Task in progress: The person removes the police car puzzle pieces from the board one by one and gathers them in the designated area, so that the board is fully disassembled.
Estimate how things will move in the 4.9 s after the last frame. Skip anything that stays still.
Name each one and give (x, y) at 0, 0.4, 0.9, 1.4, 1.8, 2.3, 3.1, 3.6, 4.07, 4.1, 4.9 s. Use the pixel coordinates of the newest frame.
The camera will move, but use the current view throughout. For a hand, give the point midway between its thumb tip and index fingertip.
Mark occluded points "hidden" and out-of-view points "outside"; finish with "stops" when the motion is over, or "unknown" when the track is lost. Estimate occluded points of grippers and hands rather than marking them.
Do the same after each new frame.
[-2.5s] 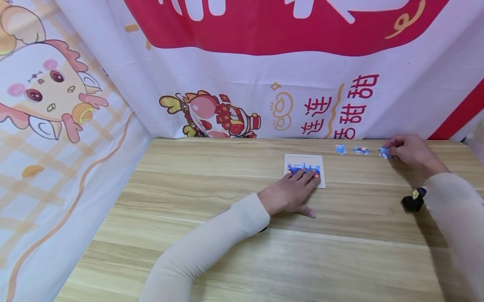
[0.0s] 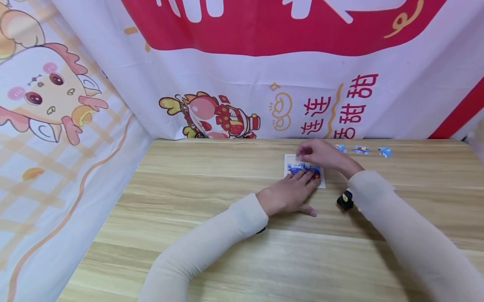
blue and white puzzle piece with yellow spot: (294, 168) (294, 168) (294, 168) (293, 169) (294, 168) (294, 168) (294, 168) (294, 167) (296, 161) (296, 160) (312, 156)
right hand: (294, 158) (291, 160) (287, 162) (286, 162) (287, 161) (287, 160) (288, 162) (288, 162) (291, 155) (291, 154) (307, 149)

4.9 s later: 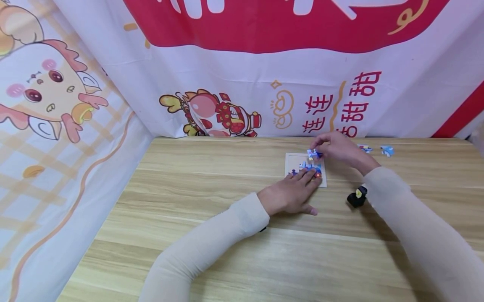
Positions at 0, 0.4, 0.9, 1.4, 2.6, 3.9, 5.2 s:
blue and white puzzle piece with yellow spot: (314, 154) (326, 153) (338, 154) (344, 157) (345, 159) (346, 161) hidden
right hand: (309, 148) (321, 149) (333, 151) (340, 155) (341, 157) (342, 159) (300, 161)

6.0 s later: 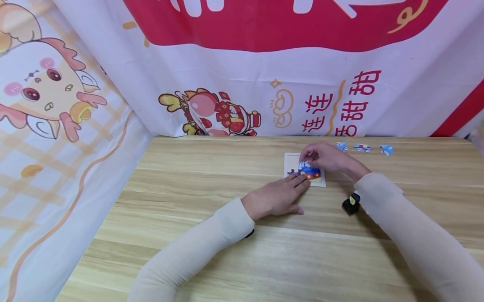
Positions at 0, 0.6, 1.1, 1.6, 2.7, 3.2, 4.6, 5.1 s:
blue puzzle piece with police car window: (305, 168) (305, 168) (305, 167) (304, 167) (303, 167) (303, 167) (311, 161) (330, 156)
right hand: (301, 163) (302, 163) (303, 163) (301, 163) (301, 162) (300, 162) (308, 155) (326, 151)

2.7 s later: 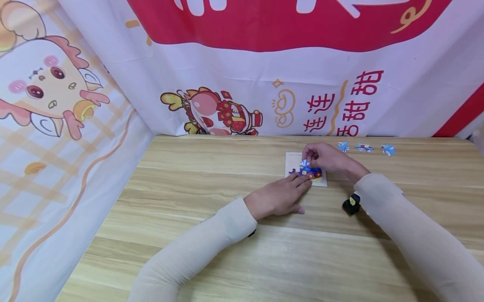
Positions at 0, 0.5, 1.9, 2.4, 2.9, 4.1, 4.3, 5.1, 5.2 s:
blue puzzle piece with police car window: (305, 167) (304, 167) (312, 160) (331, 156) (355, 156) (365, 158) stops
right hand: (302, 162) (302, 162) (309, 155) (327, 151) (351, 150) (363, 154) stops

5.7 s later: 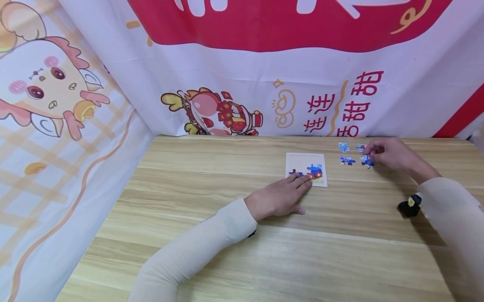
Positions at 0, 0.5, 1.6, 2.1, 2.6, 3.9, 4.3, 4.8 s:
right hand: (363, 156) (357, 152) (314, 162) (310, 163) stops

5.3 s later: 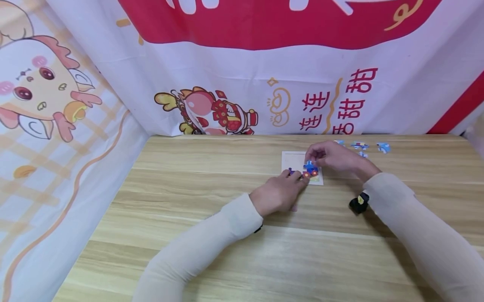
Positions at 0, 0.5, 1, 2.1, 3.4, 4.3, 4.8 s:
bright blue puzzle piece with police car rear: (311, 166) (316, 159) (343, 156) (387, 160) hidden (386, 161) (386, 161)
right hand: (306, 163) (312, 155) (337, 150) (384, 155) (327, 153) (287, 163) (287, 164)

